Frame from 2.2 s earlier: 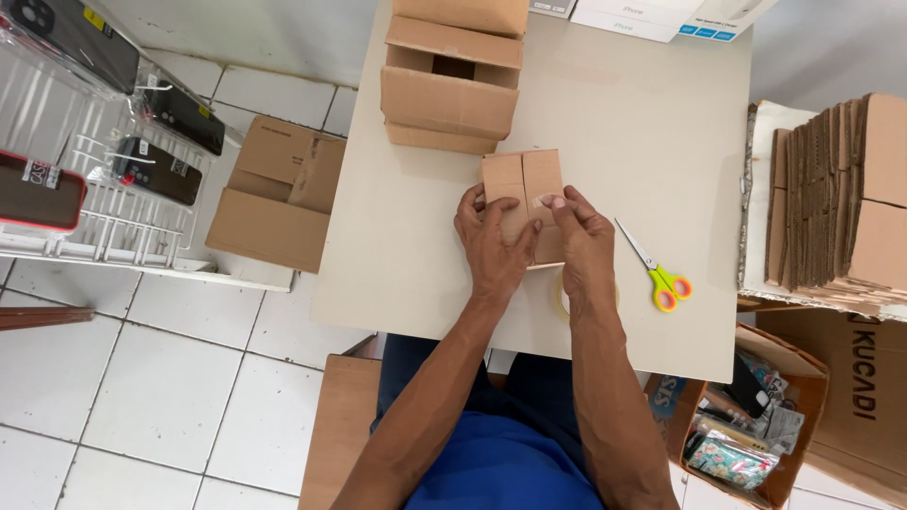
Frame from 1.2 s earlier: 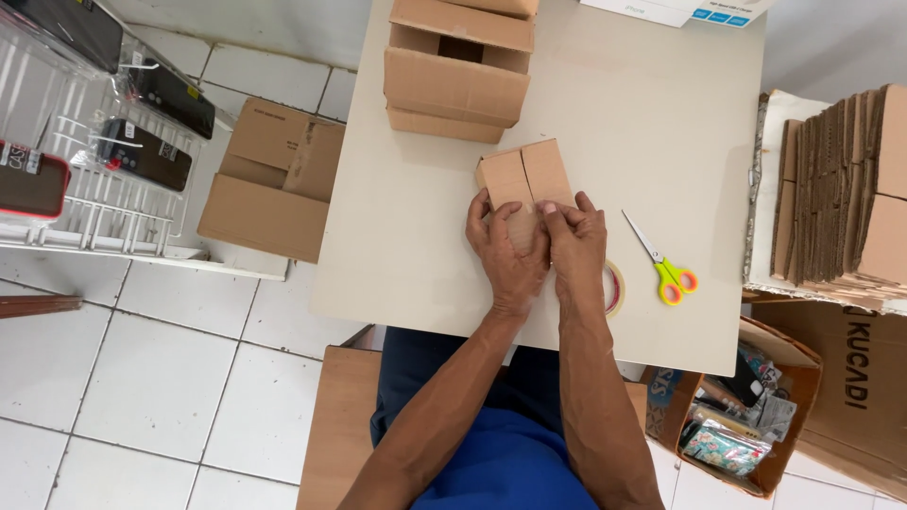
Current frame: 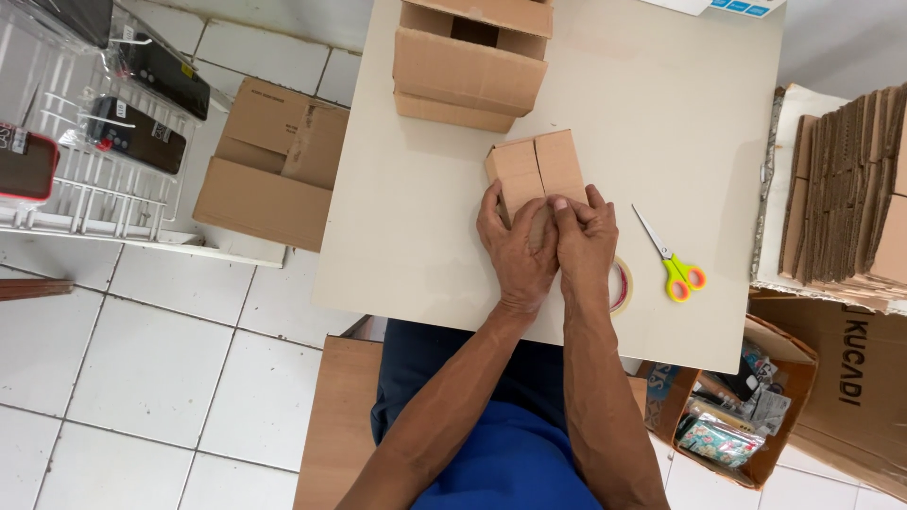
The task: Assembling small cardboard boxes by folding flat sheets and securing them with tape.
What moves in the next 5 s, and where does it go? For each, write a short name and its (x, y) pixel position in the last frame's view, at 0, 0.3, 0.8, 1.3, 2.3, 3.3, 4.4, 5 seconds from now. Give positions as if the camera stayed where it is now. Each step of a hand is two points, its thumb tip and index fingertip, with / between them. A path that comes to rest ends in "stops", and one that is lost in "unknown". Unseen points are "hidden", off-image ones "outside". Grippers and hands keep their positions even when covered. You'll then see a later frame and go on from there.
left hand: (551, 213)/(544, 199) (555, 213)/(545, 199) (560, 214)/(544, 196) (560, 215)/(546, 198) (549, 216)/(541, 203) (549, 199)/(534, 196) (527, 179)/(498, 168) (528, 178)/(507, 178)
right hand: (557, 205)/(553, 195) (551, 205)/(555, 197) (552, 200)/(552, 196) (558, 207)/(553, 197) (577, 192)/(587, 176) (545, 193)/(577, 173) (598, 180)/(585, 177) (580, 210)/(576, 187)

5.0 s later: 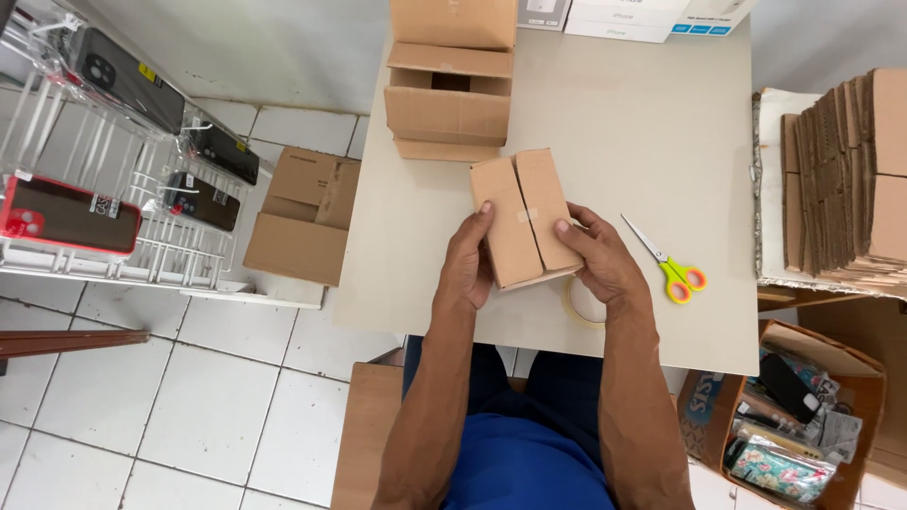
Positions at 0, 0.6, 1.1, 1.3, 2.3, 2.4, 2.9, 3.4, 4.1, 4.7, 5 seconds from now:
small cardboard box: (526, 218) (508, 213) (536, 214) (535, 235) (504, 240) (505, 240) (509, 245) (515, 249) (512, 243) (508, 247) (508, 249)
left hand: (495, 196)/(490, 202) (487, 209)/(487, 200) (526, 269)/(505, 188) (512, 261)/(502, 200) (471, 252)/(495, 238) (478, 253)/(495, 237) (516, 252)/(507, 242) (516, 254)/(509, 244) (515, 249)/(506, 239) (510, 255)/(503, 246) (509, 257)/(502, 248)
right hand: (556, 223)/(557, 204) (567, 229)/(556, 209) (553, 265)/(564, 197) (553, 249)/(555, 188) (514, 264)/(523, 228) (514, 264)/(524, 228) (523, 268)/(530, 241) (772, 406)/(763, 414) (767, 443)/(764, 447) unknown

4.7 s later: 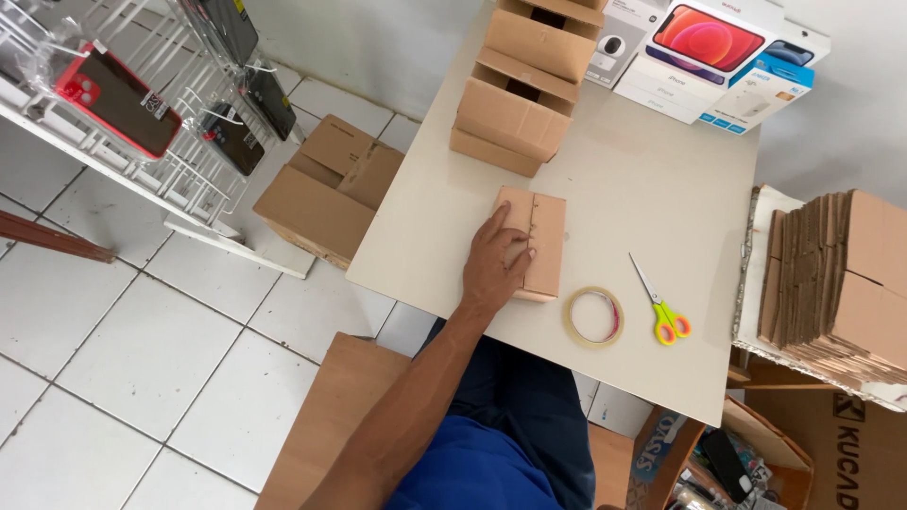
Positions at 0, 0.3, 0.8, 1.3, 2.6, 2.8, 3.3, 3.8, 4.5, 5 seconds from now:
small cardboard box: (529, 242) (529, 243) (527, 239) (531, 231) (555, 229) stops
roll of clear tape: (592, 317) (592, 317) (592, 317) (592, 317) (627, 327) (629, 337) (647, 353) (628, 337) (648, 325) (631, 311)
left hand: (529, 250)/(524, 241) (530, 249)/(524, 241) (528, 249)/(525, 240) (536, 240)/(532, 230) (562, 237)/(556, 223) (576, 234)/(574, 221) (643, 286)/(658, 262) (651, 294)/(659, 286) (682, 309)/(691, 306) (683, 324)/(698, 314)

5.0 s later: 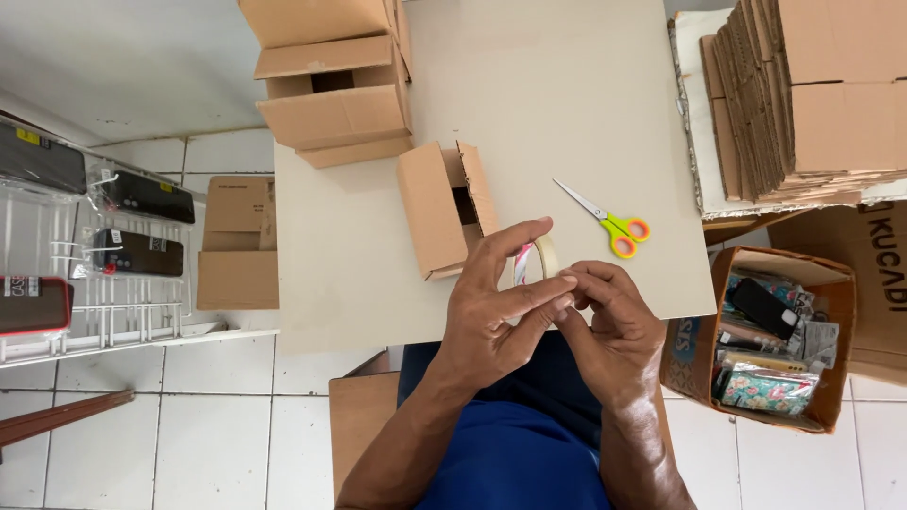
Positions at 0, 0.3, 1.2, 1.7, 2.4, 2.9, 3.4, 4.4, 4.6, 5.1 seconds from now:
roll of clear tape: (536, 279) (533, 289) (544, 313) (539, 307) (526, 315) (525, 319) (524, 321) (497, 274) (489, 264) (485, 265)
yellow-green and orange scissors: (607, 220) (607, 220) (607, 220) (607, 220) (607, 220) (607, 220) (607, 220) (614, 223) (610, 224) (597, 246)
left hand: (569, 296)/(577, 282) (567, 299)/(577, 290) (572, 387)/(571, 269) (565, 355)/(564, 267) (554, 346)/(551, 273) (555, 348)/(552, 262) (555, 347)/(565, 280) (524, 288)/(515, 205) (514, 273)/(504, 195) (508, 275)/(500, 198)
right hand: (550, 299)/(563, 272) (551, 300)/(557, 280) (569, 291)/(569, 295) (572, 273)/(569, 280) (572, 263)/(566, 268) (564, 265)/(560, 270) (558, 267)/(560, 264) (631, 247)/(633, 220) (629, 248)/(621, 222) (632, 273)/(600, 246)

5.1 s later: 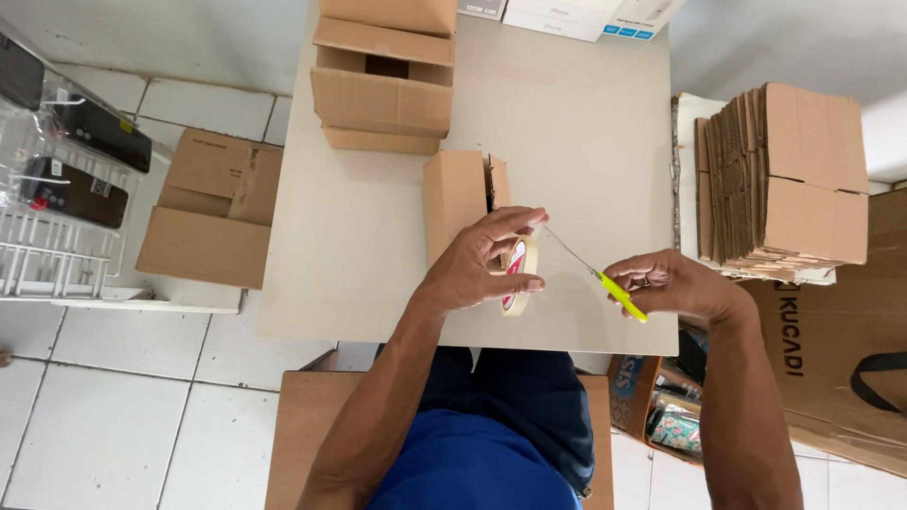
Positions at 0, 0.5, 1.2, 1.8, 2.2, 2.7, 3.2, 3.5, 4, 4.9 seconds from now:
roll of clear tape: (520, 275) (521, 276) (516, 278) (512, 279) (510, 279) (514, 281) (514, 284) (516, 286) (520, 281) (563, 292)
yellow-green and orange scissors: (601, 278) (602, 269) (593, 265) (593, 266) (590, 248) (577, 237) stops
left hand: (541, 288)/(544, 215) (540, 287)/(546, 219) (534, 290)/(542, 222) (531, 290)/(538, 218) (533, 296)/(535, 211) (538, 302)/(536, 201) (540, 305)/(538, 204) (540, 307)/(538, 204) (541, 296)/(528, 203) (466, 221)/(455, 197)
right hand: (628, 307)/(600, 278) (630, 293)/(601, 272) (622, 282)/(589, 267) (621, 286)/(595, 267) (599, 275)/(606, 259) (573, 239)/(570, 231) (540, 221)/(540, 213) (553, 208)/(551, 210) (507, 323)/(561, 288) (546, 266)/(566, 248)

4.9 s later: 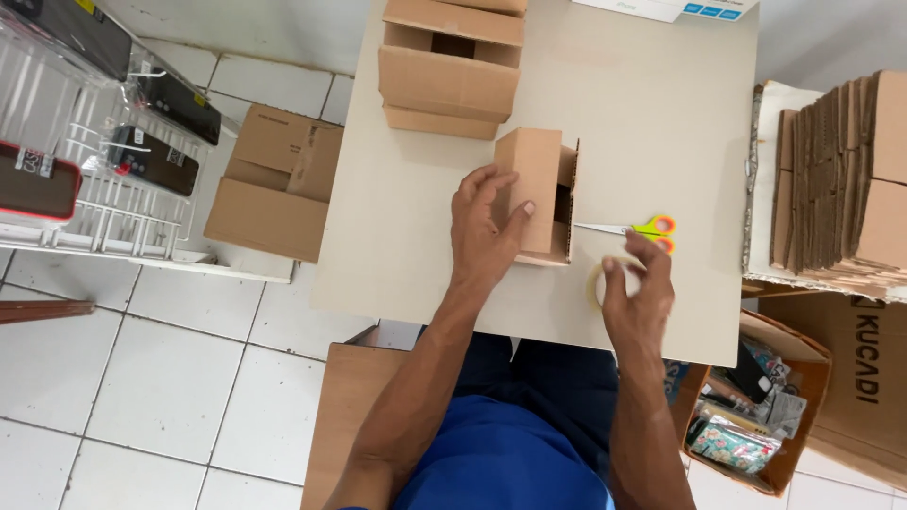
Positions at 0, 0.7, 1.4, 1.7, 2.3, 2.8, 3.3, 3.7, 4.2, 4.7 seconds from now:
small cardboard box: (536, 195) (518, 203) (508, 210) (509, 210) (510, 209) (515, 209) (522, 210) (525, 205) stops
left hand: (526, 206)/(517, 181) (513, 215)/(476, 174) (530, 236)/(518, 212) (530, 241)/(516, 203) (535, 236)/(519, 199) (535, 239)/(527, 202) (551, 237)/(534, 203) stops
right hand: (604, 259)/(627, 242) (533, 232)/(567, 208) (548, 211)/(536, 206) (539, 213)/(530, 206) (545, 218)/(546, 207) (536, 229)/(547, 207) (550, 220)/(547, 208) (546, 220)/(539, 211) (543, 221)/(543, 214) (533, 219)/(540, 215)

